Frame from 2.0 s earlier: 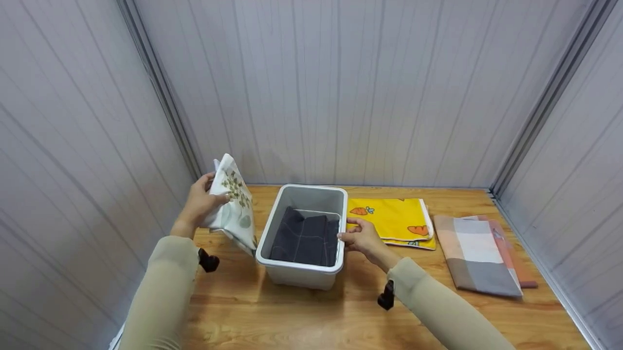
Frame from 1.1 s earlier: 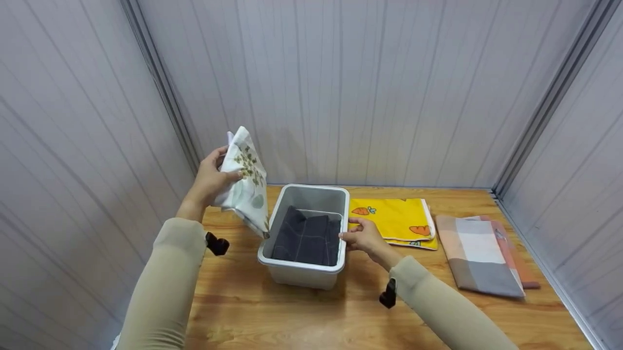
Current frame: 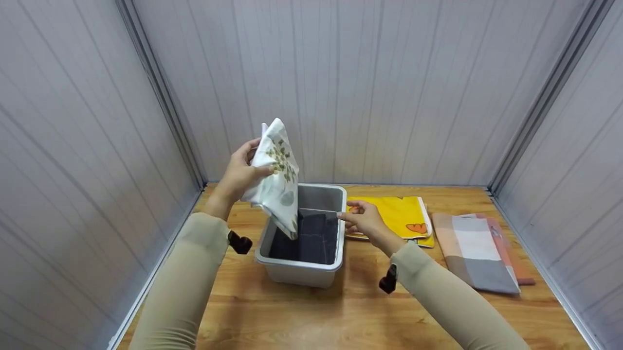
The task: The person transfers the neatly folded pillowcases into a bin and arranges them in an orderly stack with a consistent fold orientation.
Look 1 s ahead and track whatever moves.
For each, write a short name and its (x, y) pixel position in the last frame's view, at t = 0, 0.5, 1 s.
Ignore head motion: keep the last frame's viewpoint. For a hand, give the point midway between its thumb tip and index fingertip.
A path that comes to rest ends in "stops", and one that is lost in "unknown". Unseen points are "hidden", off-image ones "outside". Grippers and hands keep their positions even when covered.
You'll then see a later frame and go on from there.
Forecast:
white floral pillowcase: (278, 178) (296, 180) (313, 184)
left hand: (265, 153) (285, 155) (302, 157)

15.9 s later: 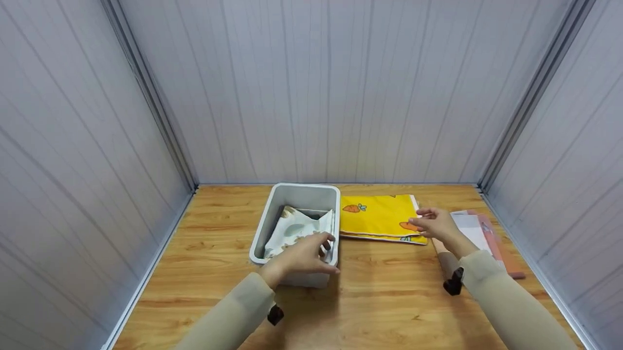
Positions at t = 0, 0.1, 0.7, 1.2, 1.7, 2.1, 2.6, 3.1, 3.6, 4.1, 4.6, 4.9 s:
pink and gray checked pillowcase: (475, 240) (475, 240) (475, 240) (475, 240) (475, 240) (475, 240) (469, 243) (469, 242) (470, 243) (467, 244) (462, 245) (458, 247)
right hand: (410, 215) (413, 216) (428, 224) (440, 234) (442, 244) (441, 248) (442, 252) (445, 252) (452, 251) (453, 248) (448, 241) (442, 240)

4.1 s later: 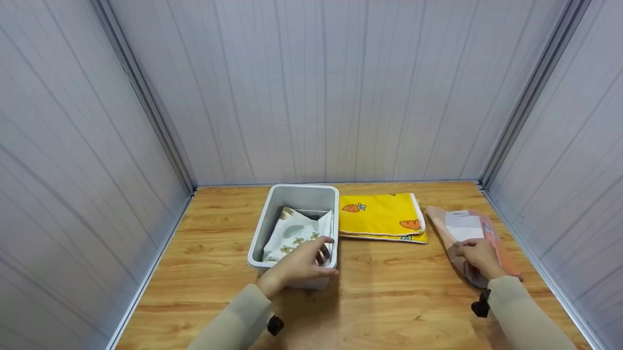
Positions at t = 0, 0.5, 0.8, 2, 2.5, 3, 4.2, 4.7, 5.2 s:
pink and gray checked pillowcase: (468, 243) (464, 244) (459, 246) (436, 259) (426, 261) (417, 262) (404, 264) (397, 261) (395, 260)
left hand: (333, 255) (334, 252) (340, 248) (386, 264) (391, 262) (389, 255) (375, 251) (378, 243) (372, 237)
right hand: (454, 247) (450, 240) (443, 239) (418, 248) (405, 243) (396, 239) (420, 227) (422, 229) (416, 244)

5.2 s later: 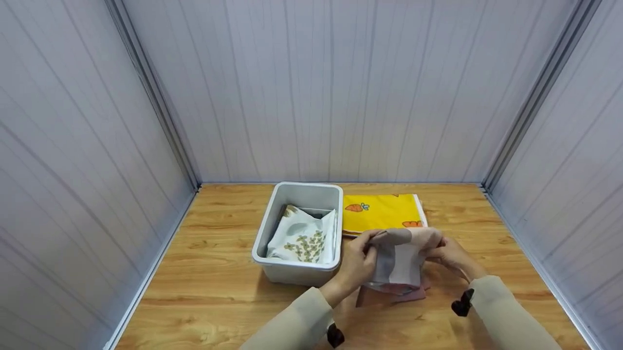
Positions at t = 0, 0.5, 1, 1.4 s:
pink and gray checked pillowcase: (399, 259) (399, 243) (402, 231) (402, 222)
left hand: (376, 235) (364, 223) (358, 213) (354, 212)
right hand: (419, 244) (426, 225) (432, 207) (434, 199)

